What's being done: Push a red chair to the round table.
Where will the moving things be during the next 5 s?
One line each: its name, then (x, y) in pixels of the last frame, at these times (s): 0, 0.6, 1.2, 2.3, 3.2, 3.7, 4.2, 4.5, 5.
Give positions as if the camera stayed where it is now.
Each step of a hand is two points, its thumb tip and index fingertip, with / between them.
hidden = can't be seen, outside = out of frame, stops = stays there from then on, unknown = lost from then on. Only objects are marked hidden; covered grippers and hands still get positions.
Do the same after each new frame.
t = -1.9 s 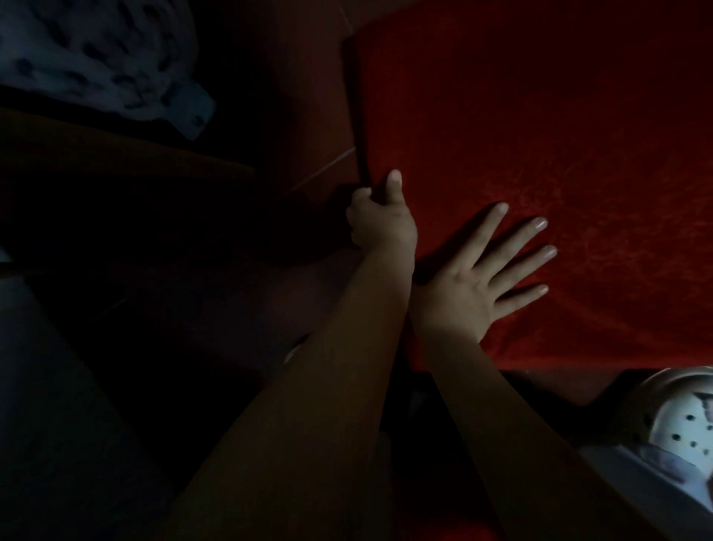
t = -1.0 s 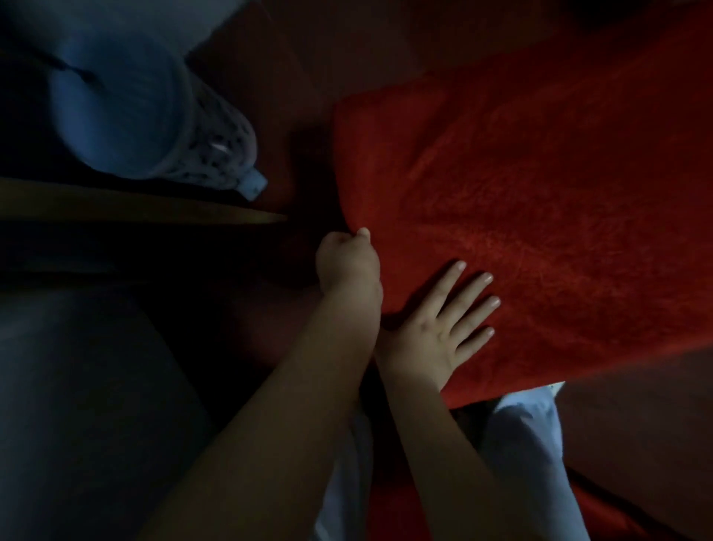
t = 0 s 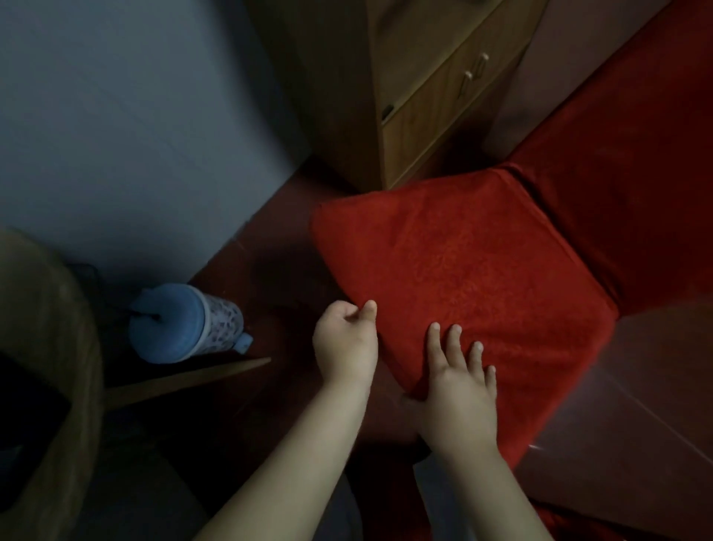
red covered chair: (535, 245) (622, 235) (692, 198) outside outside outside outside outside outside
left hand: (369, 299)/(365, 315) (403, 290)/(458, 229) (499, 218)/(555, 157) outside outside outside outside outside outside
right hand: (393, 384)/(439, 318) (461, 362)/(508, 277) (554, 307)/(637, 216) outside outside outside outside outside outside

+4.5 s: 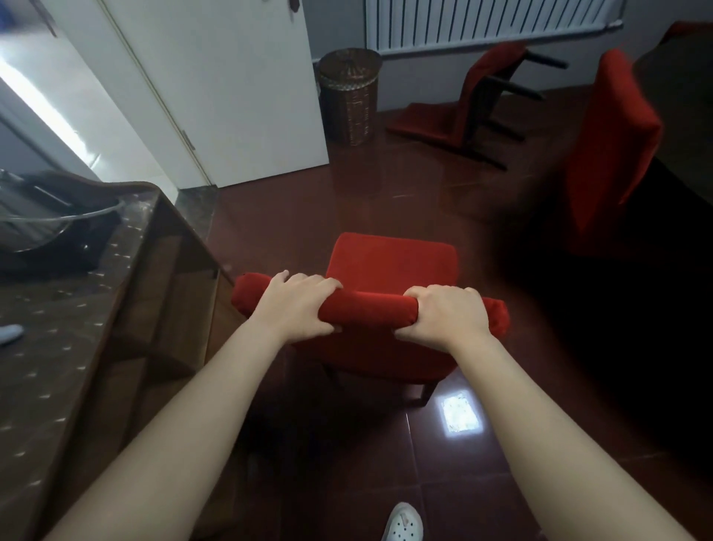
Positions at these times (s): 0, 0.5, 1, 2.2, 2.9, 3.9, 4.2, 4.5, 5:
red covered chair: (377, 318) (375, 301) (375, 207) (396, 102) (459, 97) (511, 108) (509, 98) (512, 97) (533, 125)
left hand: (341, 330)/(339, 289) (340, 301)/(323, 268) (366, 151)/(351, 129) (394, 42)/(379, 50) (504, 33)/(487, 19) (586, 48)/(577, 29) (583, 43)/(573, 23) (587, 43)/(575, 24) (626, 70)/(611, 54)
right hand: (389, 328)/(404, 303) (395, 300)/(415, 286) (410, 155)/(432, 133) (426, 52)/(461, 57) (527, 61)/(567, 83) (599, 86)/(631, 124) (596, 73)/(629, 111) (599, 74)/(627, 112) (637, 108)/(656, 154)

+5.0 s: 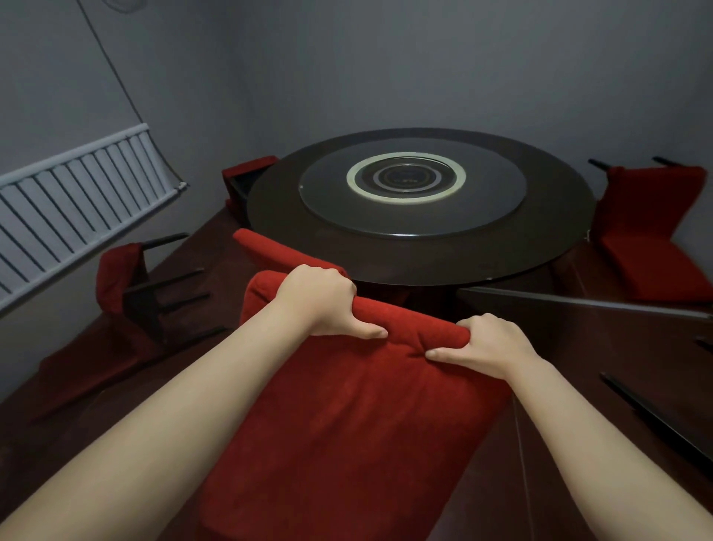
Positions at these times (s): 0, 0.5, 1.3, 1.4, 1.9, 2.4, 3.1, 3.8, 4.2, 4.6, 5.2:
red covered chair: (354, 429) (433, 450) (526, 445) (528, 440) (507, 414) (420, 391) (404, 397) (449, 344) (466, 312) (489, 289) (501, 274)
left hand: (389, 335)/(335, 310) (487, 356)/(418, 318) (598, 359)/(518, 313) (594, 352)/(517, 307) (546, 317)/(497, 283) (439, 291)/(399, 266) (422, 300)/(382, 276) (441, 265)/(403, 256) (452, 240)/(418, 237) (471, 225)/(435, 221) (481, 213)/(449, 213)
right hand: (428, 351)/(448, 348) (521, 376)/(531, 371) (633, 384)/(635, 386) (633, 377)/(636, 381) (604, 344)/(613, 347) (504, 317)/(532, 321) (485, 327)/(517, 328) (497, 275)/(521, 274) (503, 245)/(522, 246) (520, 228)/(537, 231) (527, 212)/(540, 216)

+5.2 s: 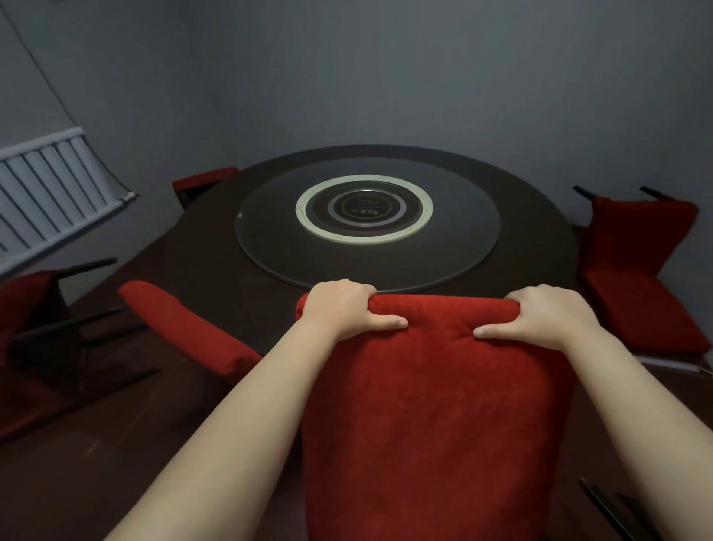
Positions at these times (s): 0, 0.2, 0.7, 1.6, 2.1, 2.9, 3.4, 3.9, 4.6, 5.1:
red covered chair: (432, 424) (426, 436) (427, 421) (436, 395) (450, 372) (484, 400) (489, 479) (463, 442) (455, 434) (461, 451)
left hand: (408, 322)/(367, 310) (407, 328)/(364, 315) (409, 317)/(365, 306) (415, 306)/(367, 298) (435, 298)/(388, 291) (455, 343)/(406, 316) (439, 419)/(401, 369) (420, 383)/(381, 346) (408, 371)/(367, 347) (424, 385)/(379, 368)
right hand: (474, 331)/(498, 319) (474, 334)/(498, 325) (451, 341)/(475, 305) (452, 312)/(465, 284) (467, 299)/(475, 266) (494, 333)/(495, 292) (506, 422)/(527, 381) (472, 379)/(512, 354) (460, 376)/(507, 357) (473, 383)/(516, 358)

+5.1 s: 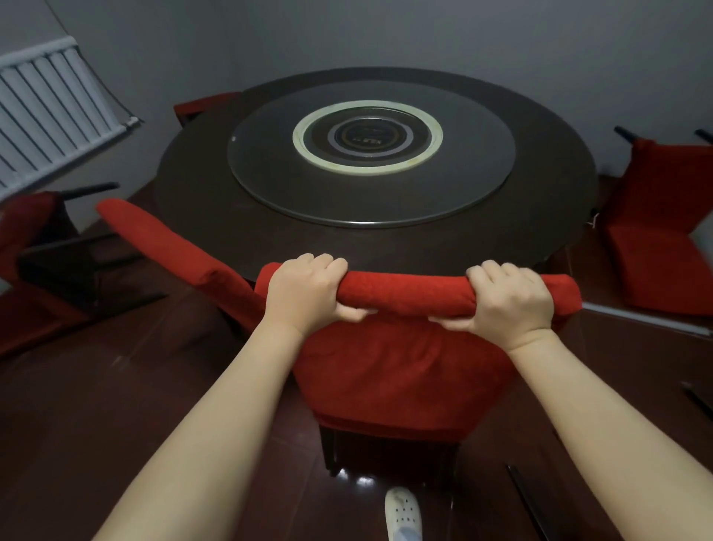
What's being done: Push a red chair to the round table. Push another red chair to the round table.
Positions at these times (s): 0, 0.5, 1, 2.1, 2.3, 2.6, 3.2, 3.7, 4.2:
red covered chair: (401, 368) (408, 393) (394, 402) (376, 396) (381, 388) (393, 382) (388, 386) (421, 355) (421, 355)
left hand: (374, 304)/(329, 284) (385, 355)/(334, 335) (362, 429)/(318, 390) (315, 436)/(292, 369) (324, 433)/(297, 362) (353, 423)/(324, 357) (361, 423)/(329, 360) (430, 324)/(400, 322) outside
right hand: (428, 305)/(481, 283) (439, 360)/(492, 329) (424, 428)/(477, 397) (379, 445)/(425, 416) (388, 449)/(424, 401) (414, 425)/(436, 373) (425, 427)/(434, 367) (499, 284)/(494, 295) outside

